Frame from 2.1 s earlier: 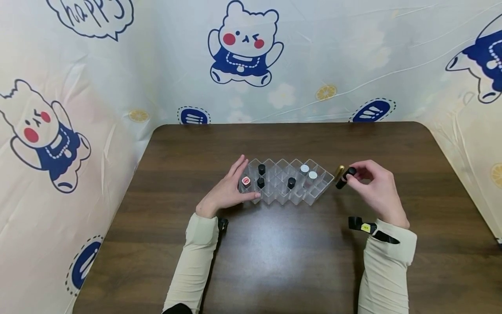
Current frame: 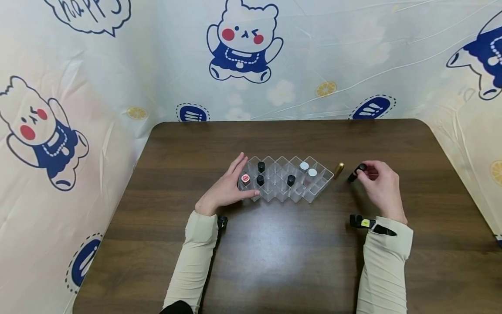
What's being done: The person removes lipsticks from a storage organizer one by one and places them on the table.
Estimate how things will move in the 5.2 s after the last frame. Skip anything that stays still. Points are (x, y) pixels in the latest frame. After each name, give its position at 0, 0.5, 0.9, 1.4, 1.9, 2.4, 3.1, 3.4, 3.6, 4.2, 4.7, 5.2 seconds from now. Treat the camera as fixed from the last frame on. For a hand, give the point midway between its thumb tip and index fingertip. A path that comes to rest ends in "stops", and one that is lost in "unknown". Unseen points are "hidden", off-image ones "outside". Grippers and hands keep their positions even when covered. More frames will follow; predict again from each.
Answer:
right hand: (354, 169) (355, 168) (355, 167) (354, 167) (354, 165) (353, 165) (359, 163) (352, 159) (344, 159) (314, 171) (307, 175) (305, 175)

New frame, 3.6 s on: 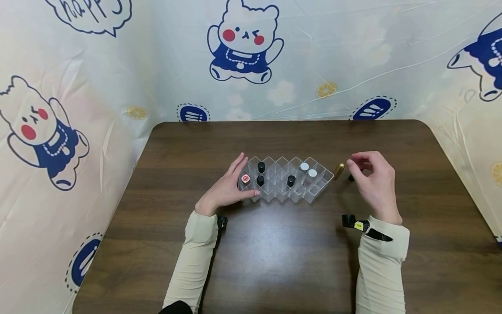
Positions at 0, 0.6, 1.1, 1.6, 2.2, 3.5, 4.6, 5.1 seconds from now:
right hand: (344, 160) (314, 172) (307, 175) stops

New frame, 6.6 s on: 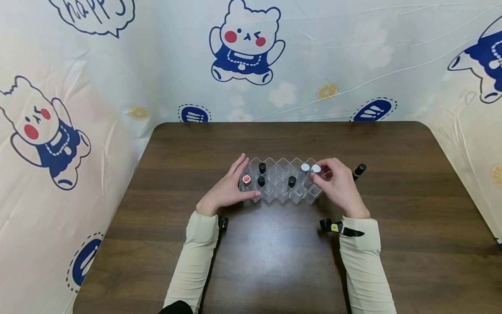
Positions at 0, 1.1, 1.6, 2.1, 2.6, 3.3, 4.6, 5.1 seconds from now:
pink lip gloss with white top: (313, 174) (315, 170) (318, 168) (319, 168) (319, 168) (323, 166) (354, 164) (373, 163)
right hand: (308, 171) (310, 167) (311, 165) (313, 165) (314, 165) (318, 163) (351, 160) (370, 157)

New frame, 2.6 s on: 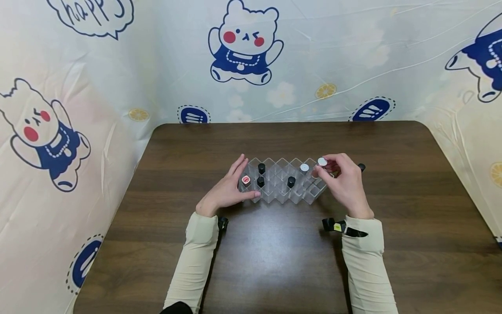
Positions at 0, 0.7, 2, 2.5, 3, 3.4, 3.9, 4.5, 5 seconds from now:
pink lip gloss with white top: (318, 167) (322, 166) (353, 163) (371, 162) (386, 163) (388, 163) (385, 165) (381, 168) (379, 170)
right hand: (313, 165) (317, 163) (350, 159) (369, 157) (385, 157) (388, 158) (384, 159) (380, 163) (377, 165)

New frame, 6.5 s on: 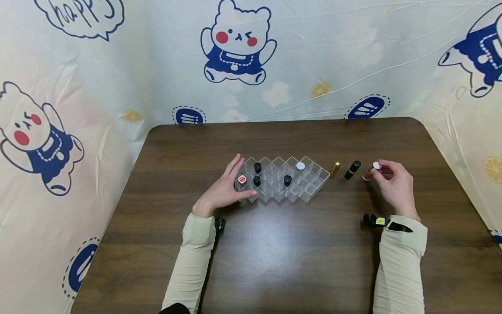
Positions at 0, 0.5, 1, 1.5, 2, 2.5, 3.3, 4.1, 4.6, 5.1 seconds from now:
right hand: (368, 167) (368, 167) (368, 167) (368, 167) (369, 167) (377, 162) (358, 155) (291, 176) (281, 179) (280, 181)

